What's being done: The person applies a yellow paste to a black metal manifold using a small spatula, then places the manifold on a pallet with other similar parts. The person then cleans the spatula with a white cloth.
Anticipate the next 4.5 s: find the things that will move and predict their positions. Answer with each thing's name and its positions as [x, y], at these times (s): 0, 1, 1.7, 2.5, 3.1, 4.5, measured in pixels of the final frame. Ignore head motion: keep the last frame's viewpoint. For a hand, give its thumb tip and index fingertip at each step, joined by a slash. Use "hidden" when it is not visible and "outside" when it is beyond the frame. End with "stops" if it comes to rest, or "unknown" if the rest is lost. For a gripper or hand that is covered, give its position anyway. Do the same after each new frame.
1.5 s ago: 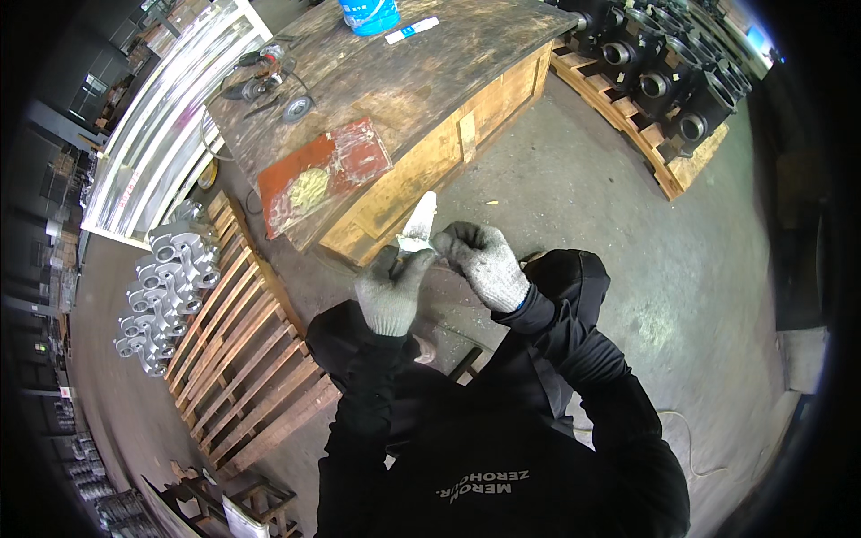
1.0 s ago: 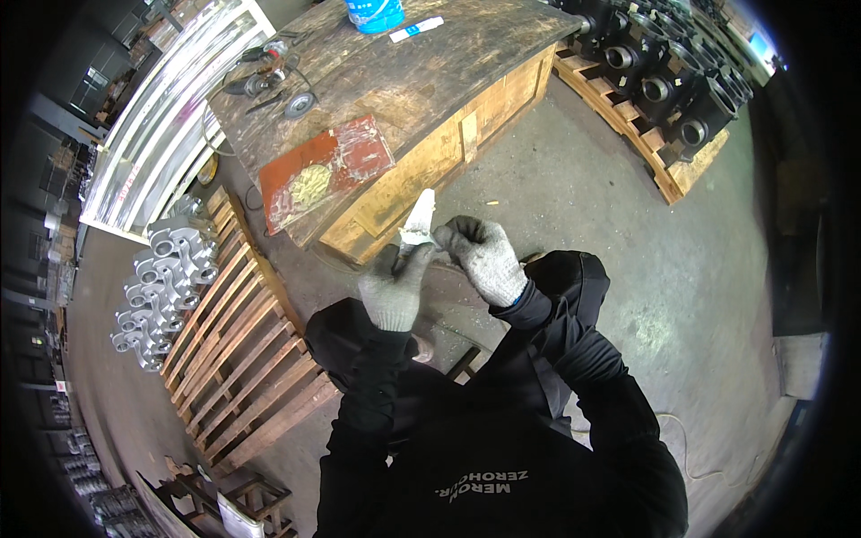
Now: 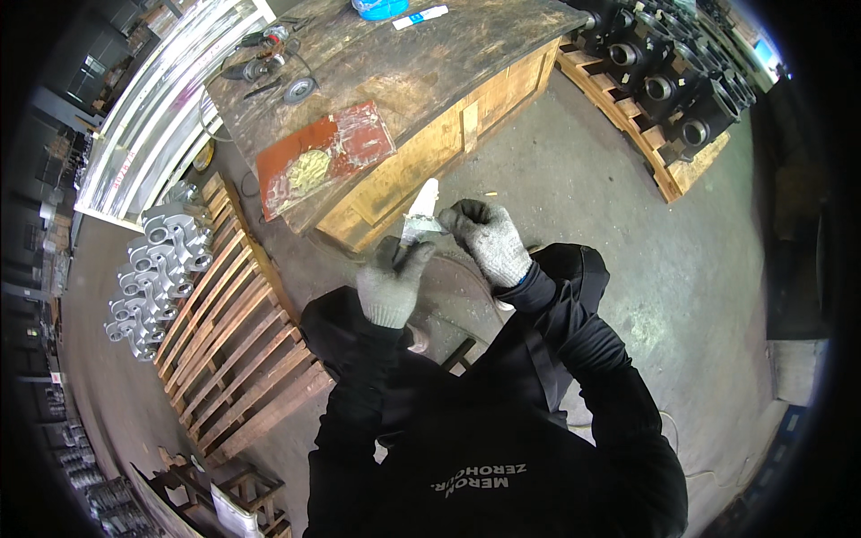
tapered metal spatula: [420, 215] [414, 200] [422, 209] [421, 197] stops
left hand: [429, 249]/[410, 243] [424, 235]/[409, 222] [429, 240]/[418, 230] [428, 230]/[419, 220] [427, 233]/[417, 224] [439, 240]/[406, 224]

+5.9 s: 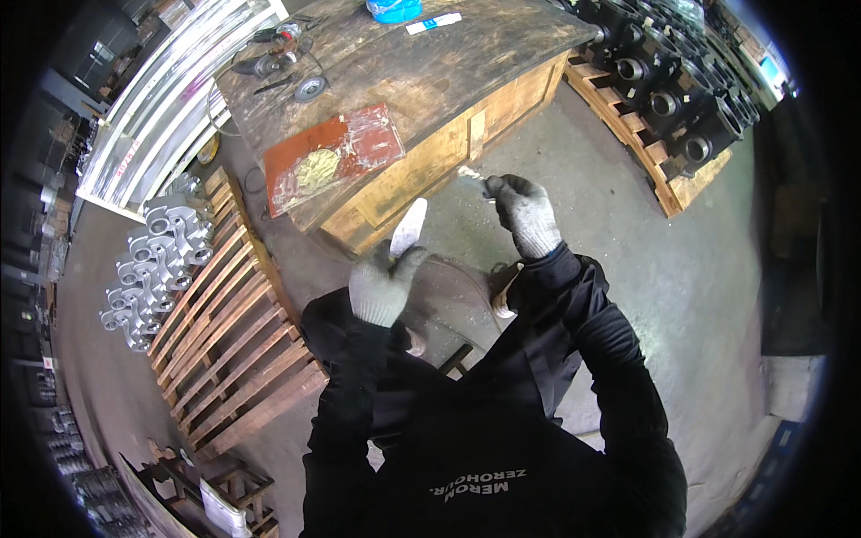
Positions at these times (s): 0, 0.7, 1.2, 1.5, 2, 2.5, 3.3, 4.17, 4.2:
tapered metal spatula: [408, 231] [418, 229] [424, 222] [422, 217] [422, 223] [359, 236] [247, 254] [249, 283] [248, 283]
narrow metal scraper blade: [478, 180] [456, 201] [445, 219] [445, 220] [445, 220] [457, 194] [443, 216] [339, 243] [335, 240]
left hand: [421, 254]/[405, 245] [430, 262]/[427, 254] [429, 264]/[424, 254] [428, 259]/[429, 256] [423, 257]/[424, 249] [376, 257]/[373, 253] [275, 244]/[279, 259] [268, 270]/[274, 276] [266, 272]/[272, 278]
right hand: [491, 185]/[485, 197] [471, 198]/[464, 209] [460, 217]/[455, 227] [460, 218]/[454, 226] [461, 218]/[461, 231] [470, 201]/[465, 213] [448, 223]/[441, 233] [350, 243]/[351, 249] [345, 239]/[347, 244]

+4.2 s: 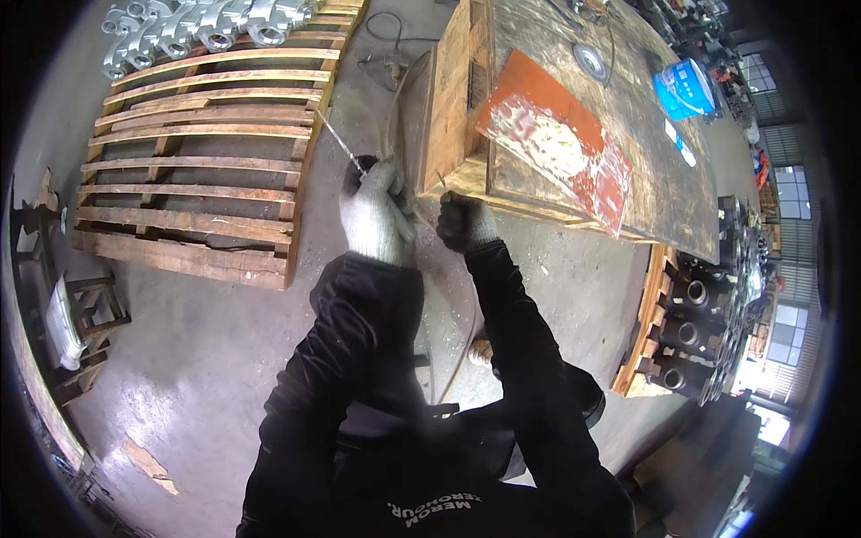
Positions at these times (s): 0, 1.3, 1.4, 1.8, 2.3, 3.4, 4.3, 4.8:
tapered metal spatula: [346, 147] [366, 144] [369, 143] [374, 142] [375, 137] [375, 133] [376, 131] [389, 132]
narrow metal scraper blade: [443, 183] [450, 187] [450, 182] [450, 182] [449, 183] [480, 216] [486, 218] [489, 219]
left hand: [388, 162]/[388, 177] [404, 160]/[400, 173] [408, 160]/[402, 173] [408, 160]/[405, 170] [414, 160]/[411, 171] [406, 159]/[405, 165] [404, 155]/[409, 164] [417, 154]/[420, 164]
right hand: [453, 193]/[451, 200] [452, 192]/[446, 204] [455, 192]/[448, 204] [442, 208]/[448, 209] [450, 190]/[446, 197] [486, 230]/[472, 238] [474, 176]/[466, 180] [492, 231]/[483, 238]

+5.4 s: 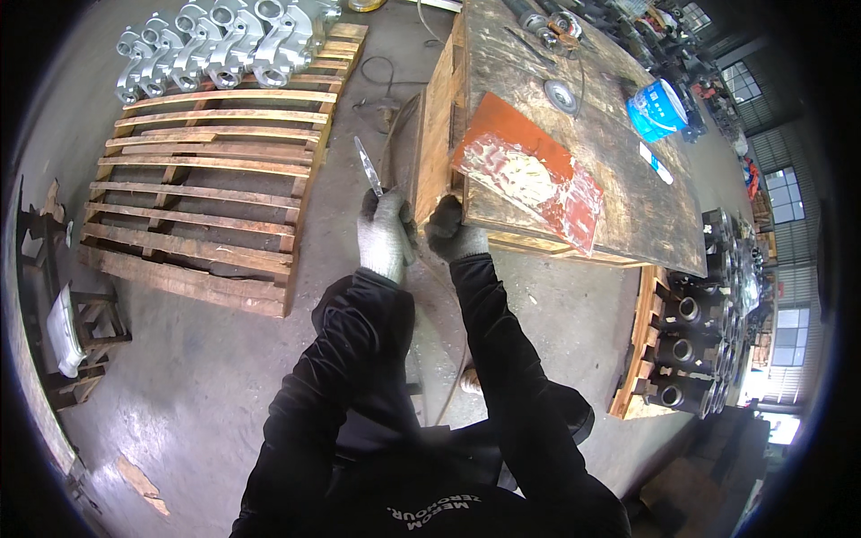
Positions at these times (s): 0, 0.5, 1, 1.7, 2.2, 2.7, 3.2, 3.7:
tapered metal spatula: [370, 171] [364, 171] [436, 202] [560, 345] [571, 319] [569, 326] [506, 287] [445, 213]
narrow metal scraper blade: [479, 246] [486, 243] [526, 295] [571, 324] [585, 346] [578, 350] [577, 340] [577, 320]
left hand: [396, 191]/[395, 198] [389, 188]/[390, 195] [441, 241]/[446, 243] [531, 357]/[537, 339] [544, 339]/[543, 325] [536, 341]/[548, 321] [495, 323]/[487, 305] [469, 254]/[461, 240]
right hand: [463, 193]/[460, 205] [490, 249]/[481, 255] [532, 312]/[515, 316] [567, 352]/[557, 348] [583, 364]/[569, 362] [576, 374]/[563, 369] [574, 361]/[556, 356] [580, 340]/[570, 320]

